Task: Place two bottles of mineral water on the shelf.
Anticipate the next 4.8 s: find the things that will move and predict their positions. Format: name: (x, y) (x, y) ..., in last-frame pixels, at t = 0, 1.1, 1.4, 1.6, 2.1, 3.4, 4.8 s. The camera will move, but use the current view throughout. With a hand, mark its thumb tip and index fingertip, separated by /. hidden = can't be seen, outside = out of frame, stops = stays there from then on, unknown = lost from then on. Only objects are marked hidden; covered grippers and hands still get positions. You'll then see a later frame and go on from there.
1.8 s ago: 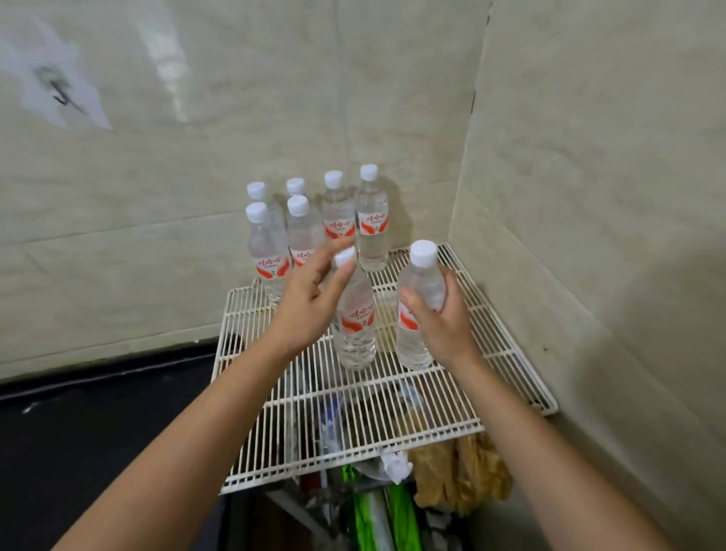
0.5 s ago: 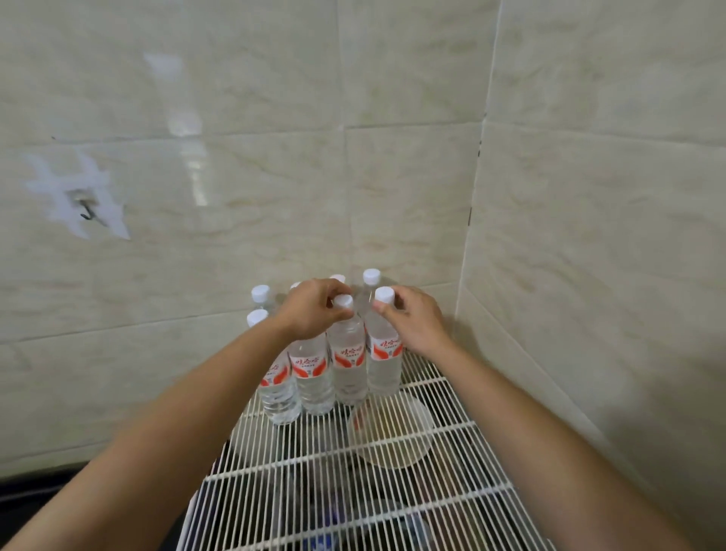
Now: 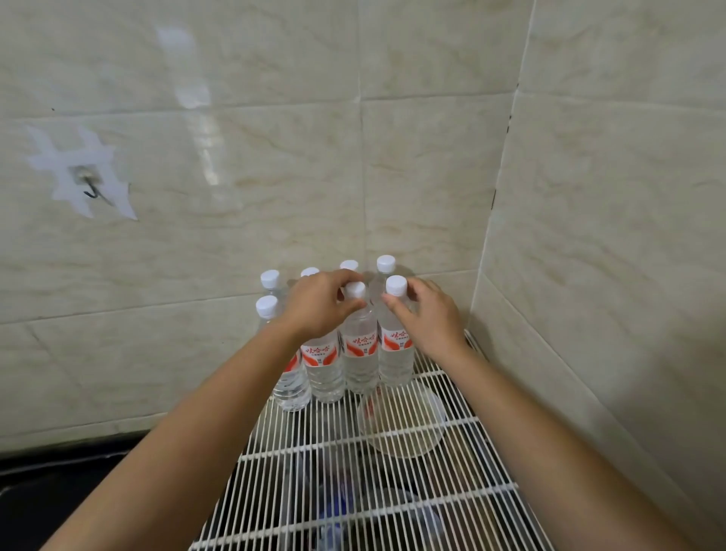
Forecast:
left hand: (364, 299)/(360, 277) outside unknown
right hand: (385, 293)/(398, 289) outside outside unknown

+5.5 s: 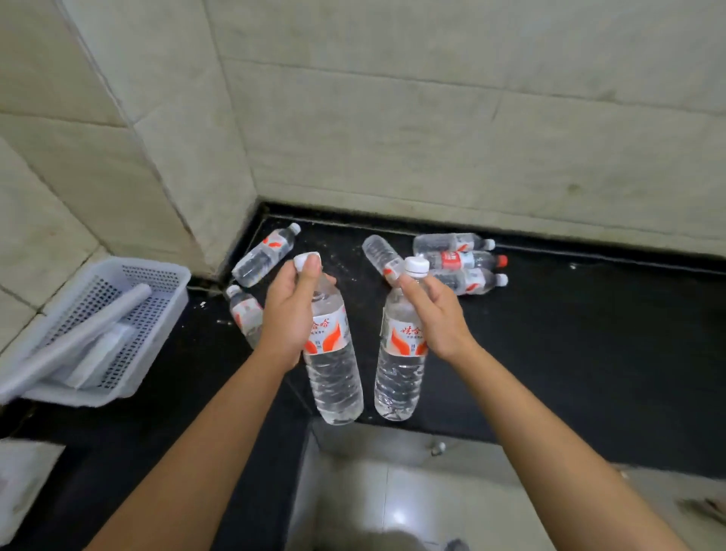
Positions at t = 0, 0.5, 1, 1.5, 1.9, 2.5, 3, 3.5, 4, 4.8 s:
white-capped water bottle: (329, 347) outside outside outside outside outside outside outside outside outside
white-capped water bottle: (403, 341) outside outside outside outside outside outside outside outside outside
left hand: (315, 256)/(327, 275) outside outside outside outside outside outside outside outside outside
right hand: (399, 277)/(395, 293) outside outside outside outside outside outside outside outside outside

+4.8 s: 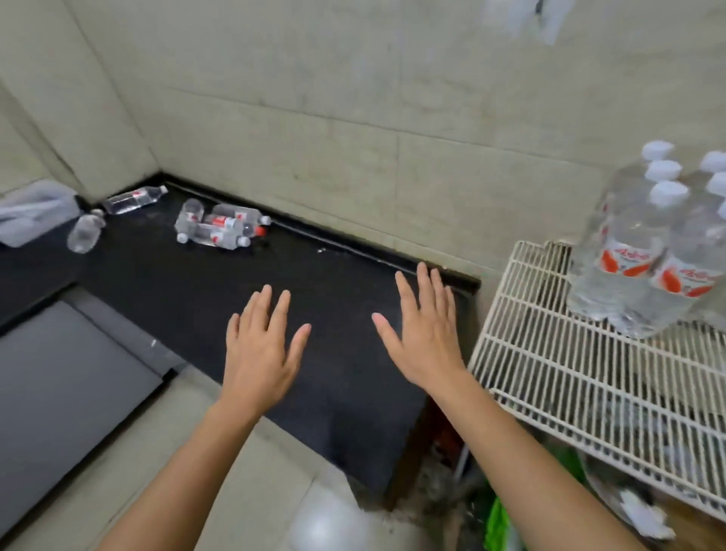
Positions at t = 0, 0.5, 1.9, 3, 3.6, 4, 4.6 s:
white-capped water bottle: (188, 219) (188, 219) (188, 219) (174, 212) (173, 240) (169, 237) (164, 229)
white-capped water bottle: (219, 237) (219, 237) (219, 237) (196, 231) (196, 241) (212, 252) (177, 243)
left hand: (303, 324)/(282, 297) (67, 318)/(53, 300) (181, 239)/(189, 227) (161, 203)/(164, 201) (166, 215)/(165, 214) (164, 219)/(173, 217) (167, 195)/(175, 202)
right hand: (379, 312)/(404, 272) (163, 306)/(184, 265) (215, 242)/(237, 226) (193, 225)/(209, 227) (173, 234)/(201, 226) (193, 254)/(221, 236) (173, 223)/(196, 228)

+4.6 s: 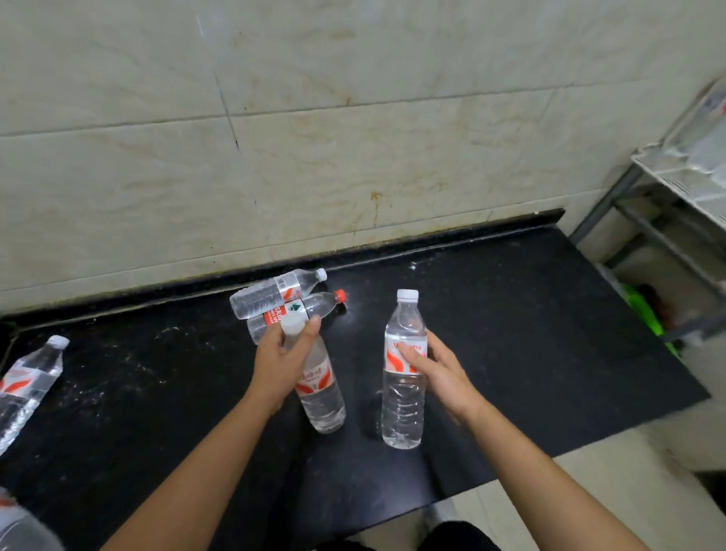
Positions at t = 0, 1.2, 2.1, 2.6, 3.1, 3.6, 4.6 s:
white-capped water bottle: (314, 377) outside outside outside outside outside outside
white-capped water bottle: (404, 370) outside outside outside outside outside outside
left hand: (318, 322)/(314, 324) outside outside outside outside outside outside
right hand: (397, 348)/(396, 333) outside outside outside outside outside outside

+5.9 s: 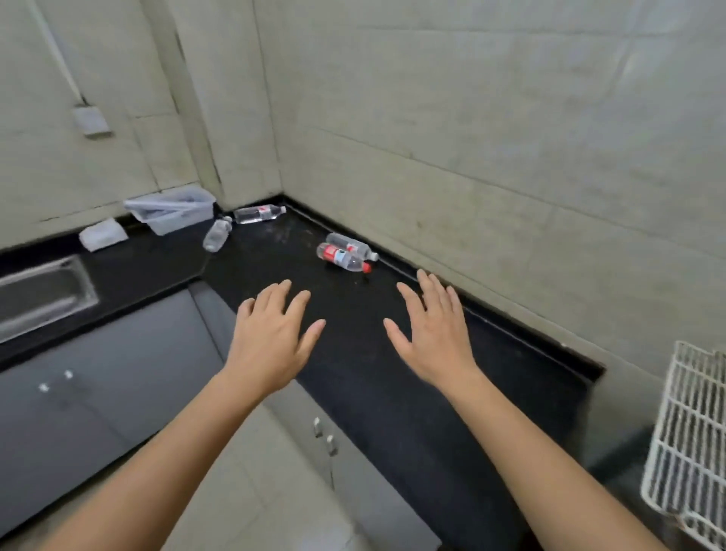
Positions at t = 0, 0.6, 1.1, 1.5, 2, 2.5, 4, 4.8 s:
white-capped water bottle: (351, 247) (351, 247) (351, 247) (351, 247) (356, 248) (346, 250) (333, 247) (437, 374)
red-capped water bottle: (341, 258) (341, 258) (341, 258) (341, 258) (343, 255) (337, 261) (327, 290) (430, 531)
left hand: (319, 321)/(301, 295) (243, 269)/(237, 252) (277, 228)/(276, 218) (313, 232)/(316, 227) (345, 245)/(354, 240) (336, 248)/(341, 246) (341, 255)/(347, 241) (449, 401)/(495, 358)
right hand: (389, 320)/(405, 286) (297, 268)/(310, 252) (324, 242)/(338, 235) (342, 252)/(361, 254) (350, 245)/(361, 255) (342, 252)/(351, 255) (335, 287)/(368, 287) (478, 496)/outside

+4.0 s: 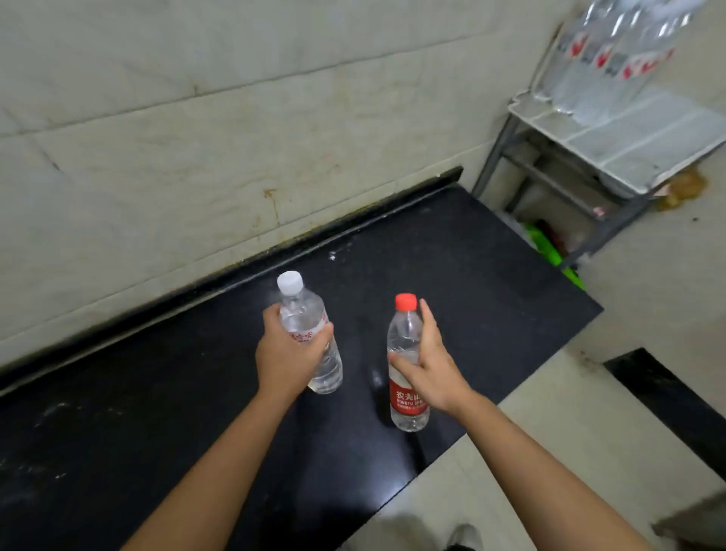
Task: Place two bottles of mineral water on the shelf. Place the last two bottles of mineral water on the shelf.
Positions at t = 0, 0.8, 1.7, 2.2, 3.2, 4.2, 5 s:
white-capped water bottle: (307, 335) outside (699, 72) (694, 65) (643, 78) (679, 69) hidden
red-capped water bottle: (407, 366) outside outside (714, 59) (644, 79) (700, 65) hidden
left hand: (329, 325)/(293, 306) outside outside/(672, 30) (703, 47)/(650, 41) (629, 125)/(610, 115) (701, 226)/(668, 235) outside
right hand: (391, 354)/(418, 300) outside outside (702, 44)/(691, 26) (638, 118)/(625, 105) (660, 191)/(642, 164) (587, 510)/(543, 500)

